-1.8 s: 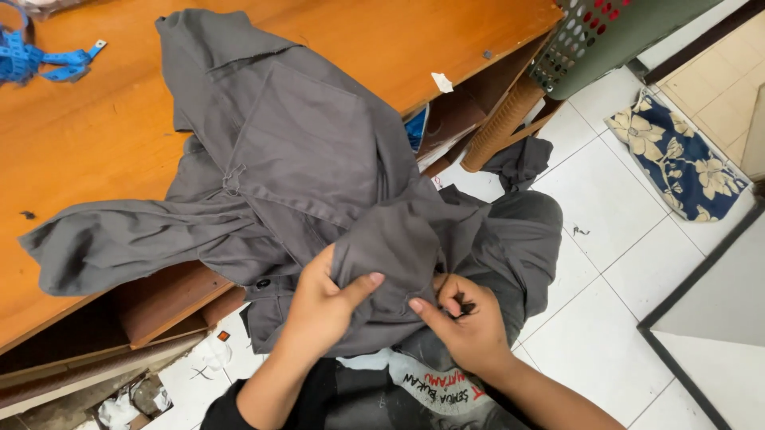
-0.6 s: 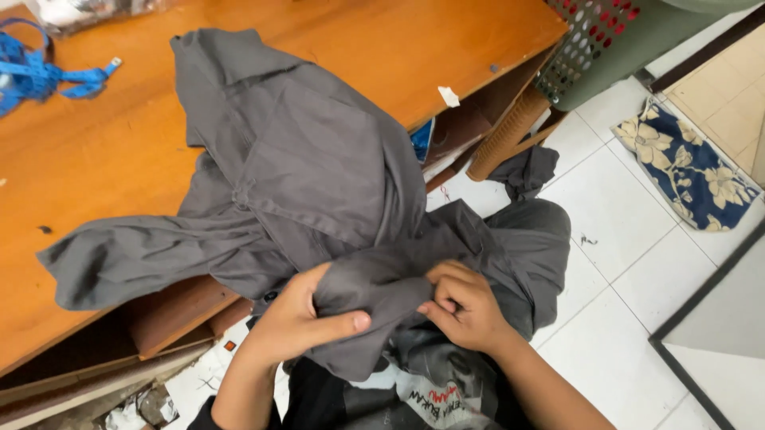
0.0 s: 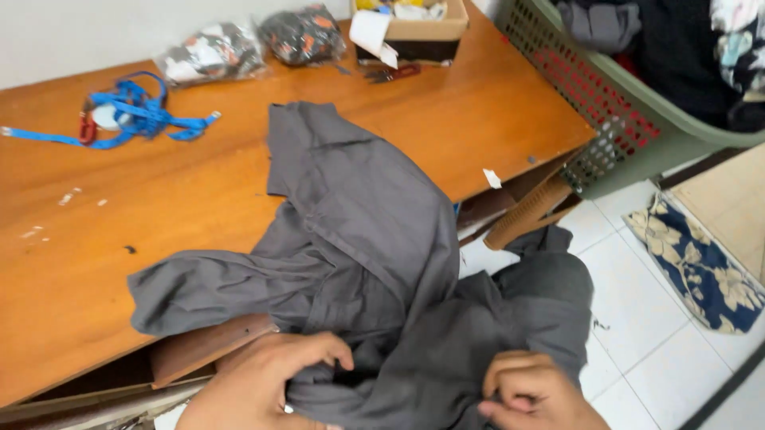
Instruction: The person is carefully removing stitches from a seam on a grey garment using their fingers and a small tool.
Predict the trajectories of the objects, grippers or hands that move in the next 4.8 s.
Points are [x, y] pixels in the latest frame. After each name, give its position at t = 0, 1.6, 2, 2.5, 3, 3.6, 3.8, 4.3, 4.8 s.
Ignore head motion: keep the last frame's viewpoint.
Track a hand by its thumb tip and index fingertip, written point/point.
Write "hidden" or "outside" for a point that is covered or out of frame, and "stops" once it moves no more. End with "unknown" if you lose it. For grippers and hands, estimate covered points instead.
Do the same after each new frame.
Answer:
grey garment: [371, 287] [312, 235] [346, 68] [355, 116] [372, 133] [370, 161] [379, 164] [364, 146] [364, 155]
small black thread snips: hidden hidden hidden hidden [435, 96] [428, 94] [425, 106] [447, 96] [427, 126]
right hand: [482, 407]/[537, 403] [406, 298]/[420, 300] [443, 82]/[475, 111] [426, 122]/[443, 137] [407, 94]/[432, 104] [404, 105]/[420, 107] [411, 113]/[408, 108] [418, 94]/[442, 101] [400, 124]/[421, 132]

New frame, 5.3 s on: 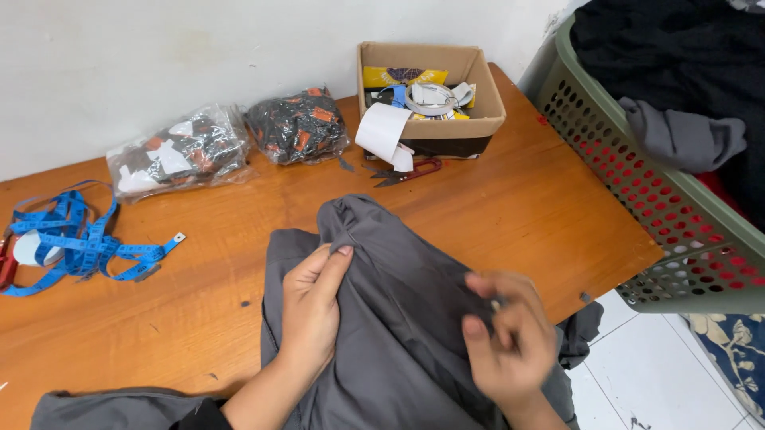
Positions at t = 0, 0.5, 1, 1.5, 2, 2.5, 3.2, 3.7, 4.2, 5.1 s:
grey garment: [388, 334] [379, 337] [392, 300] [391, 296] [406, 343] [401, 339] [413, 349] [413, 343] [428, 335] [409, 340]
small black thread snips: [502, 320] [471, 346] [514, 344] [495, 322] [490, 314] [489, 317] [489, 320] [485, 325] [507, 345] [515, 331]
left hand: [345, 253]/[365, 261] [345, 253]/[342, 269] [444, 344]/[404, 347] [427, 339]/[420, 346] [412, 322]/[407, 328] [409, 313]/[414, 306] [409, 322]/[413, 315] [406, 317]/[405, 298] [444, 359]/[419, 304] [387, 297]/[391, 290]
right hand: [459, 319]/[499, 345] [422, 331]/[467, 349] [453, 336]/[501, 359] [446, 317]/[485, 337] [436, 308]/[484, 329] [427, 382]/[465, 409] [457, 328]/[480, 333] [443, 337]/[475, 331] [453, 336]/[497, 352] [473, 339]/[506, 338]

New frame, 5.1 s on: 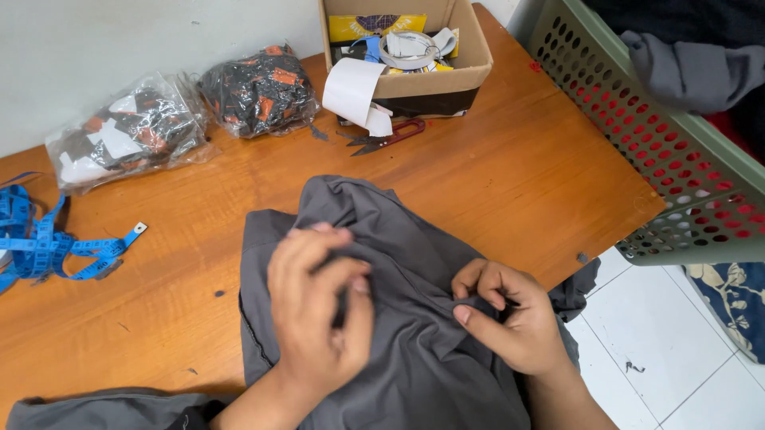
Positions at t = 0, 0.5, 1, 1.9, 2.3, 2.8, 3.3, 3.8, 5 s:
grey garment: [394, 322] [389, 290] [409, 319] [407, 288] [401, 286] [406, 316] stops
small black thread snips: [507, 306] [500, 295] [500, 286] [486, 298] [491, 328] [485, 296] hidden hidden hidden
left hand: [362, 281]/[365, 275] [443, 338]/[425, 317] [437, 347]/[427, 291] [428, 334]/[426, 321] [426, 333]/[412, 316] [425, 324]/[428, 306] stops
right hand: [463, 316]/[498, 313] [454, 303]/[491, 314] [455, 294]/[487, 303] [448, 312]/[480, 312] [430, 340]/[492, 340] [441, 319]/[485, 310] [484, 317]/[453, 290] [429, 331]/[440, 298] [431, 317]/[433, 298]

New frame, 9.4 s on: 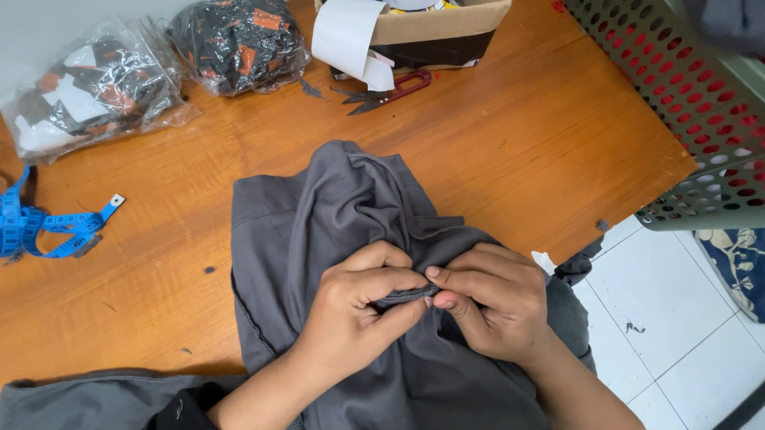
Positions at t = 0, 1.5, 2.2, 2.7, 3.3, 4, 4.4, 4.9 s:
grey garment: [400, 296] [402, 299] [400, 259] [399, 272] [412, 312] [404, 299] stops
left hand: [422, 304]/[427, 288] [424, 306]/[431, 291] [428, 316]/[437, 308] [426, 323]/[443, 316] [430, 309]/[432, 303] [425, 306]/[430, 292] stops
right hand: [425, 292]/[430, 279] [420, 299]/[442, 291] [427, 311]/[449, 301] [436, 320]/[451, 308] [427, 305]/[440, 296] [422, 299]/[436, 294] [422, 296]/[436, 295] [416, 297]/[429, 288]

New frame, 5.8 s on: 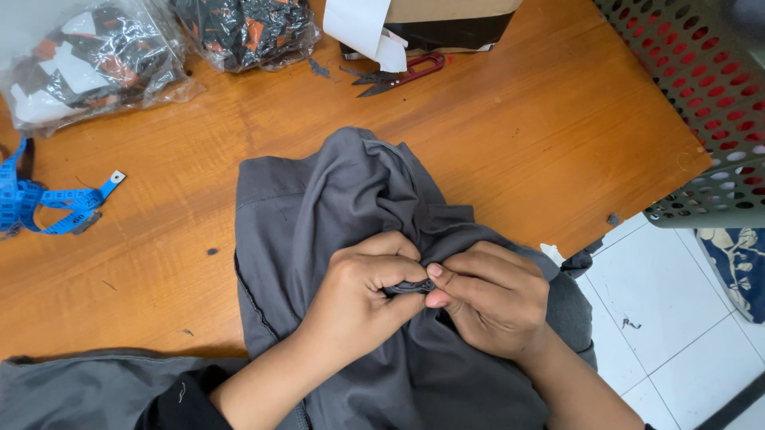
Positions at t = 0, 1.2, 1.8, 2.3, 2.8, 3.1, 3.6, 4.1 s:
left hand: [428, 296]/[435, 284] [434, 295]/[430, 285] [427, 294]/[425, 283] [423, 289]/[422, 278] [418, 285]/[416, 277] [421, 282]/[416, 273] [408, 278]/[421, 271] [414, 276]/[424, 270]
right hand: [420, 287]/[432, 277] [412, 287]/[424, 274] [411, 286]/[422, 271] [406, 279]/[419, 270] [401, 277]/[418, 269] [402, 274]/[417, 269] [400, 267]/[409, 268] [410, 271]/[415, 269]

